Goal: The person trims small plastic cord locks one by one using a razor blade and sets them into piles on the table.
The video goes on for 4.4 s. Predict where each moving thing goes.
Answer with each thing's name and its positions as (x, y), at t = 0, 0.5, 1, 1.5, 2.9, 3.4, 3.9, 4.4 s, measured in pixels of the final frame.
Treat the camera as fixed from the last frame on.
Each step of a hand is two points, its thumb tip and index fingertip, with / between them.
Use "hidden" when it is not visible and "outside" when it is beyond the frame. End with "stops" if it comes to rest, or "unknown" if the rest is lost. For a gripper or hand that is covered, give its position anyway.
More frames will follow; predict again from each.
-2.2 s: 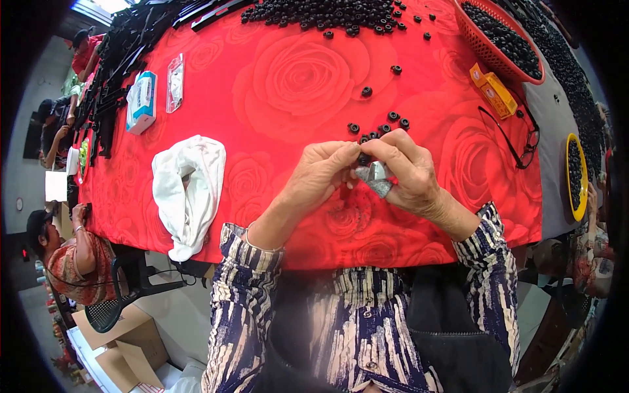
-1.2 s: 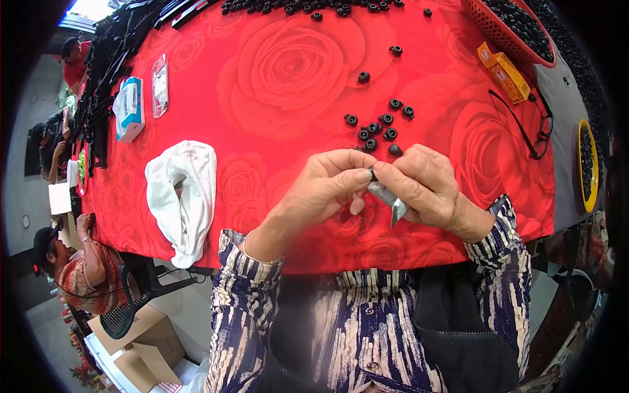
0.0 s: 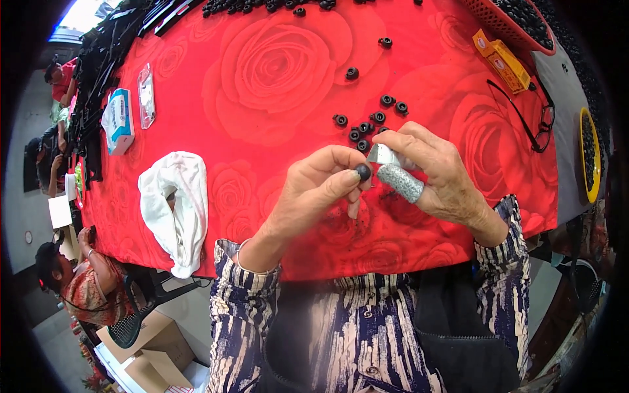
razor blade with wrapped grip: (377, 154) (371, 164) (371, 168) (359, 214) (389, 157) (378, 170) (366, 206) (383, 157)
black plastic cord lock: (363, 172) (365, 176) (366, 178) (343, 152) (374, 182) (375, 182) (344, 156) hidden
left hand: (350, 171)/(365, 164) (353, 173)/(366, 167) (353, 173)/(367, 172) (332, 153)/(349, 154) (360, 175)/(373, 178) (359, 175)/(370, 177) (328, 152)/(346, 156) (285, 126)/(281, 125)
right hand: (385, 175)/(378, 139) (385, 175)/(378, 149) (384, 178)/(380, 152) (381, 206)/(374, 180) (387, 183)/(385, 152) (388, 178)/(381, 157) (384, 201)/(378, 178) (383, 173)/(383, 148)

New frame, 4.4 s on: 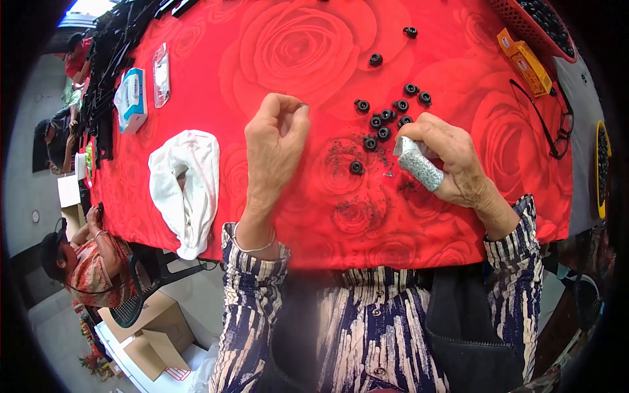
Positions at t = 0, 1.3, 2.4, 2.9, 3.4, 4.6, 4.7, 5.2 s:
razor blade with wrapped grip: (401, 147) (393, 139) (389, 147) (386, 149) (386, 185) (402, 145) (396, 149) (392, 156)
black plastic cord lock: (370, 143) (378, 154) (383, 159) (383, 159) (363, 137) (391, 166) (392, 163) (391, 159)
left hand: (303, 111)/(298, 109) (370, 156)/(378, 144) (369, 157)/(381, 148) (368, 156)/(380, 153) (350, 137)/(365, 137) (375, 161)/(385, 161) (375, 159)/(384, 158) (373, 157)/(384, 155)
right hand: (401, 164)/(402, 139) (399, 155)/(397, 125) (398, 159)/(394, 133) (397, 162)/(392, 135) (393, 202)/(391, 176) (405, 161)/(401, 128) (403, 159)/(397, 133) (399, 168)/(396, 142)

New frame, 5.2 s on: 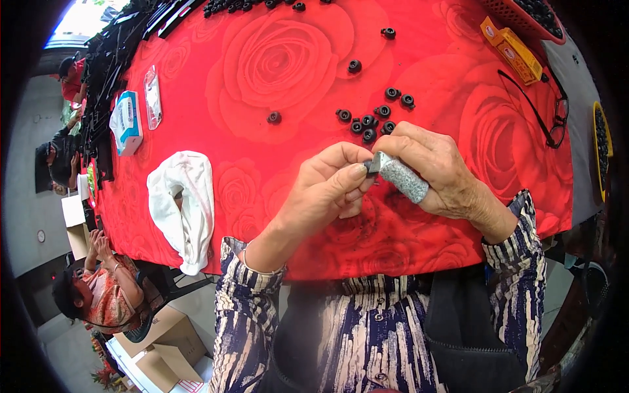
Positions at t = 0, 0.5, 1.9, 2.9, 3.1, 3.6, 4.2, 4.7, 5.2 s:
razor blade with wrapped grip: (376, 163) (378, 157) (374, 143) (381, 192) (383, 197) (403, 200) (398, 211) (403, 210) (405, 219)
black plastic cord lock: (371, 168) (372, 170) (270, 118) stops
black plastic cord lock: hidden hidden (340, 174) (367, 172) (376, 177) (378, 199) (379, 189) (378, 184) (380, 179)
left hand: (356, 165)/(369, 162) (361, 165)/(371, 163) (338, 182)/(335, 165) (355, 162)/(367, 178) (359, 165)/(368, 184) (368, 198)/(373, 199) (365, 182)/(377, 182) (361, 180)/(376, 179) (366, 177)/(382, 173)
right hand: (385, 174)/(379, 148) (389, 171)/(385, 145) (377, 160)/(379, 134) (375, 192)/(372, 162) (378, 190)/(375, 164) (379, 214)/(373, 191) (384, 206)/(370, 170) (387, 198)/(379, 170) (397, 196)/(388, 172)

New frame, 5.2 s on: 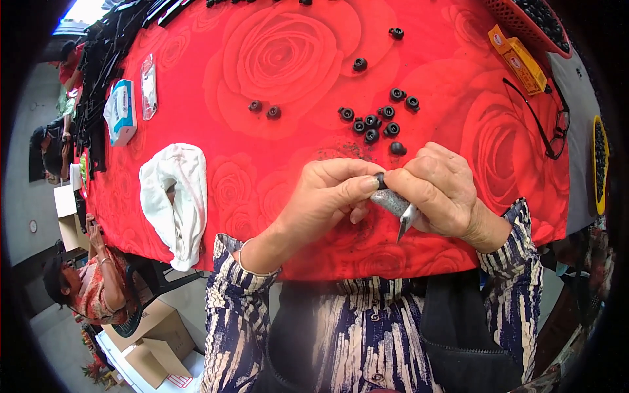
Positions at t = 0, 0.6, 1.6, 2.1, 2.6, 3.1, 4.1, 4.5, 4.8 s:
razor blade with wrapped grip: (405, 222) (392, 152) (380, 165) (387, 184) (393, 196) (382, 163) (398, 186) (400, 182) (403, 196)
black plastic cord lock: (381, 181) (373, 167) (373, 176) (375, 173) (356, 156) (329, 142) (282, 118) stops
black plastic cord lock: (347, 114) (347, 114) (347, 114) (347, 114) (347, 114) (347, 114) (374, 165) (376, 166) (378, 170)
left hand: (367, 178)/(383, 174) (356, 166)/(374, 158) (355, 171)/(373, 167) (360, 164)/(377, 168) (343, 155)/(352, 149) (329, 123)/(330, 103) (360, 165)/(376, 153) (361, 165)/(374, 157) (365, 172)/(376, 165)
right hand: (397, 199)/(391, 174) (395, 169)/(394, 134) (390, 177)/(386, 150) (383, 194)/(380, 159) (387, 185)/(387, 166) (384, 167)/(389, 146) (385, 177)/(374, 151) (383, 177)/(378, 156) (388, 182)/(383, 165)

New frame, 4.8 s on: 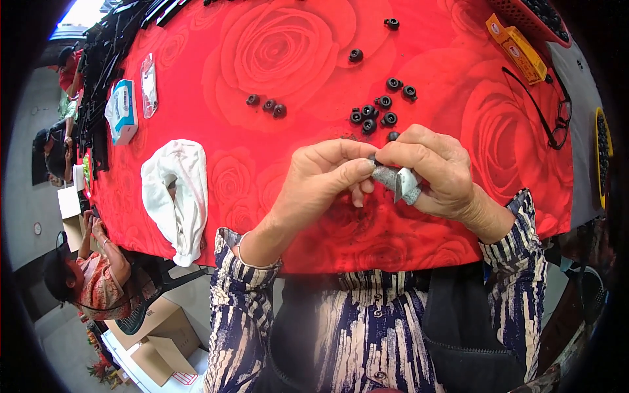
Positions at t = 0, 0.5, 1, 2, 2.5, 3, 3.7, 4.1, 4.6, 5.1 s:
razor blade with wrapped grip: (402, 186) (402, 179) (381, 141) (380, 146) (379, 153) (403, 155) (401, 202) (384, 146) (379, 149) (380, 149)
black plastic cord lock: (374, 159) (370, 158) (369, 154) (371, 159) (373, 166) (358, 148) (375, 164) stops
left hand: (362, 163)/(374, 155) (359, 163)/(372, 151) (356, 159)/(368, 142) (360, 164)/(371, 147) (359, 166)/(375, 154) (342, 146)/(363, 139) (361, 163)/(379, 159) (356, 159)/(375, 152) stops
right hand: (386, 172)/(380, 154) (386, 178)/(386, 152) (390, 154)/(385, 123) (390, 156)/(385, 130) (395, 167)/(386, 141) (387, 182)/(387, 142) (389, 191)/(388, 164) (391, 159)/(386, 131) (390, 160)/(384, 135) (390, 160)/(383, 135)

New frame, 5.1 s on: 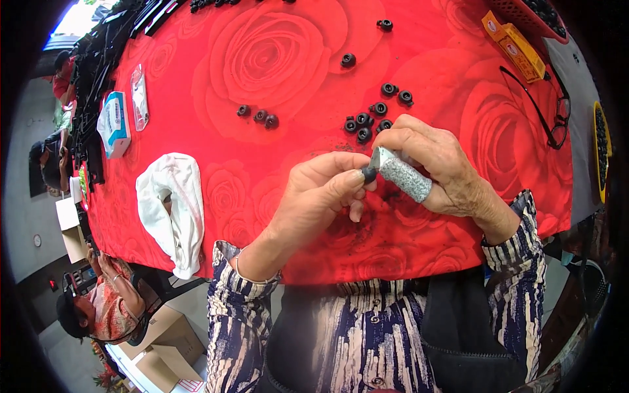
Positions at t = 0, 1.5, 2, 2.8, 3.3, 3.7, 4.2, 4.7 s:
razor blade with wrapped grip: (376, 159) (392, 211) (405, 202) (385, 166) (394, 167) (388, 181) (397, 190) (395, 213)
black plastic cord lock: (369, 174) (370, 182) (362, 170) (258, 100) stops
black plastic cord lock: (364, 120) (364, 120) (364, 120) (356, 120) (335, 139) (366, 173) (368, 178) (369, 177)
left hand: (354, 172)/(370, 163) (359, 178)/(376, 172) (350, 168)/(358, 161) (342, 136)/(344, 118) (334, 140)/(341, 130) (349, 166)/(366, 157) (357, 175)/(371, 169) (357, 174)/(370, 168)
right hand: (387, 170)/(380, 145) (381, 201)/(367, 164) (379, 188)/(384, 169) (379, 168)/(378, 149) (382, 169)/(377, 148) (377, 182)/(359, 152) (373, 189)/(368, 164) (380, 200)/(377, 171)

